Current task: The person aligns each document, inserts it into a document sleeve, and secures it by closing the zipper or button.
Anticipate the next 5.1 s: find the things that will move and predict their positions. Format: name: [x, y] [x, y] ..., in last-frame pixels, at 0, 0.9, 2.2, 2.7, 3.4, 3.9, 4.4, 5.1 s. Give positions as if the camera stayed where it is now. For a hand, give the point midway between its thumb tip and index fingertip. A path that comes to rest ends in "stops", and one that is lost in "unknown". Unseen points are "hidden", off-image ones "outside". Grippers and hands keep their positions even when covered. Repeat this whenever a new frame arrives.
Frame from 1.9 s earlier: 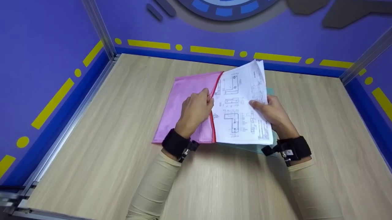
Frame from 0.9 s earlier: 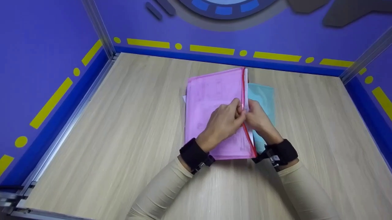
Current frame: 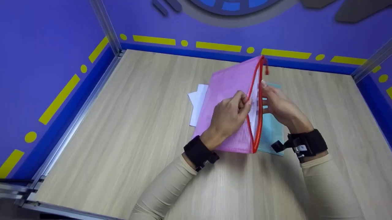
pink document sleeve with red zipper: [230, 106] [247, 76] [264, 103] [262, 101] [257, 98] [255, 96] [253, 96] [247, 94]
left hand: [251, 106] [233, 80] [240, 100] [236, 96] [229, 90] [225, 87] [224, 87] [220, 83]
right hand: [256, 89] [263, 79] [248, 107] [252, 104] [257, 101] [259, 100] [265, 97] [268, 96]

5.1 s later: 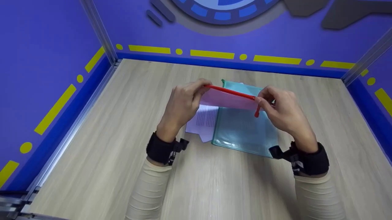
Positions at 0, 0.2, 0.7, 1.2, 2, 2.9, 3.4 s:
pink document sleeve with red zipper: [239, 100] [238, 98] [235, 95] [232, 93] [231, 94] [235, 98] hidden
left hand: [212, 90] [211, 88] [204, 84] [197, 80] [187, 75] [193, 76] unknown
right hand: [259, 101] [261, 100] [268, 98] [271, 97] [282, 94] [264, 91] unknown

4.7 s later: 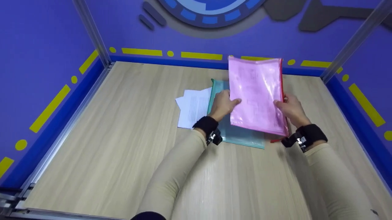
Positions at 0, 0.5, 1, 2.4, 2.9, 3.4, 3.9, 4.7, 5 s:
pink document sleeve with red zipper: [257, 96] [256, 112] [248, 108] stops
green document sleeve with zipper: [228, 119] [228, 119] [223, 114] [216, 72] [223, 82] [234, 80] [254, 89] stops
left hand: [238, 102] [224, 109] [216, 109] [217, 72] [197, 67] [203, 77] [215, 83] [218, 88] [216, 88]
right hand: [276, 102] [278, 111] [240, 118] [236, 77] [228, 77] [234, 73] [226, 82] [231, 84] [232, 84]

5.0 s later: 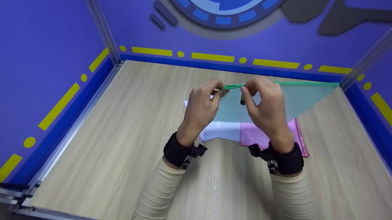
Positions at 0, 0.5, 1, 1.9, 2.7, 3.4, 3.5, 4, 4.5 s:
green document sleeve with zipper: [269, 101] [259, 105] [256, 108] [242, 106] [230, 103] [230, 89] [230, 84] [255, 87] [221, 61]
left hand: [229, 94] [221, 95] [223, 95] [207, 93] [195, 86] [184, 77] [190, 76] [225, 89] [231, 102]
right hand: [246, 91] [252, 89] [244, 95] [252, 95] [269, 91] [291, 77] [280, 79] [266, 80] [236, 92]

